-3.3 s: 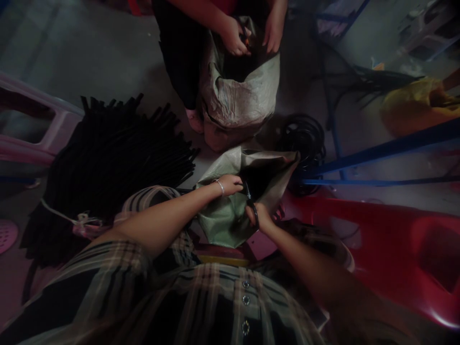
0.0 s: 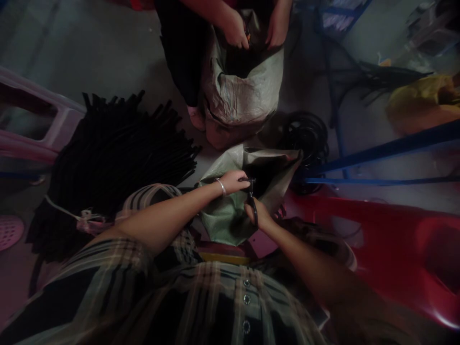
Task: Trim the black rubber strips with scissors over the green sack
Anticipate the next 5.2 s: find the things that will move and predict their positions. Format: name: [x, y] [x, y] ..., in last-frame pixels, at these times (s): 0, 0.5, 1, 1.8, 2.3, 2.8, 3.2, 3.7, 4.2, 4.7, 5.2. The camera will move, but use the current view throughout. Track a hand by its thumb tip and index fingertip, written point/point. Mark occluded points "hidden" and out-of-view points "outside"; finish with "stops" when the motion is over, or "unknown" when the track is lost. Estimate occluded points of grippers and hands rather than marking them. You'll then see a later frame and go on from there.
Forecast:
black-handled scissors: [252, 200] [252, 200] [250, 202] [245, 205] [251, 196] [253, 192] [262, 189] [264, 187] [255, 192] [256, 194] [254, 198]
black rubber strips: [244, 179] [245, 182] [241, 182] [238, 185] [240, 183] [205, 154] [154, 110] [241, 174] [244, 176] [248, 180] [247, 183]
left hand: [249, 184]/[248, 184] [249, 187]/[246, 190] [244, 188]/[241, 191] [237, 189]/[237, 191] [238, 188]/[241, 187] unknown

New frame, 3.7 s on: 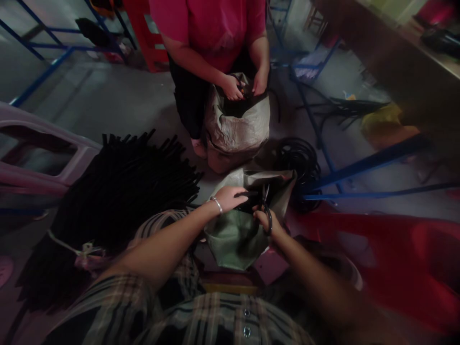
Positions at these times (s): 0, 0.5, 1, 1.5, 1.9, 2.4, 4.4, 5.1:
black-handled scissors: [266, 206] [258, 211] [259, 214] stops
black rubber strips: [244, 195] [247, 197] [250, 200] [249, 203] [249, 202] [250, 196] [249, 200] [251, 196]
left hand: [247, 198]/[249, 195] [248, 201]/[252, 197] [250, 204]/[254, 201] [251, 207]/[253, 205] [249, 206]/[252, 205] [252, 200]/[253, 201] [248, 205]/[251, 203] [248, 200]/[251, 198]
right hand: [256, 213]/[253, 211] [253, 220]/[250, 218] [254, 221]/[254, 222] [256, 227]/[257, 231] [256, 229]/[257, 233] [254, 224]/[252, 224] [258, 228]/[258, 233] unknown

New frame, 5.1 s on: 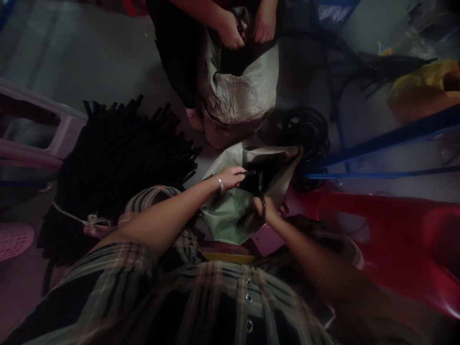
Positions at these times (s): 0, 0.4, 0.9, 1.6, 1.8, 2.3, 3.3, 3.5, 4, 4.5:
left hand: [244, 178]/[249, 175] [247, 182]/[251, 181] [247, 183]/[251, 182] [245, 186]/[248, 185] [244, 186]/[248, 185] [246, 180]/[248, 179] [245, 182]/[244, 184] stops

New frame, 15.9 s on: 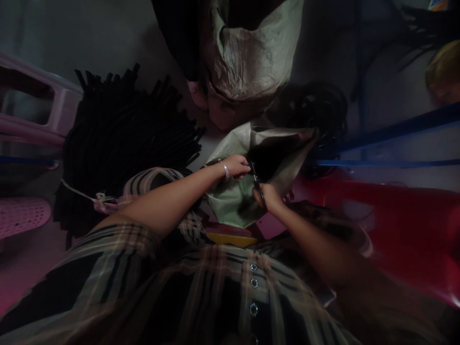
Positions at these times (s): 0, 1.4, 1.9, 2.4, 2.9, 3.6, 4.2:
right hand: [255, 193]/[257, 198] [251, 189]/[252, 191] [255, 190]/[257, 195] [256, 191]/[257, 197] [254, 189]/[252, 192] [253, 189]/[251, 192] [254, 190]/[254, 197]

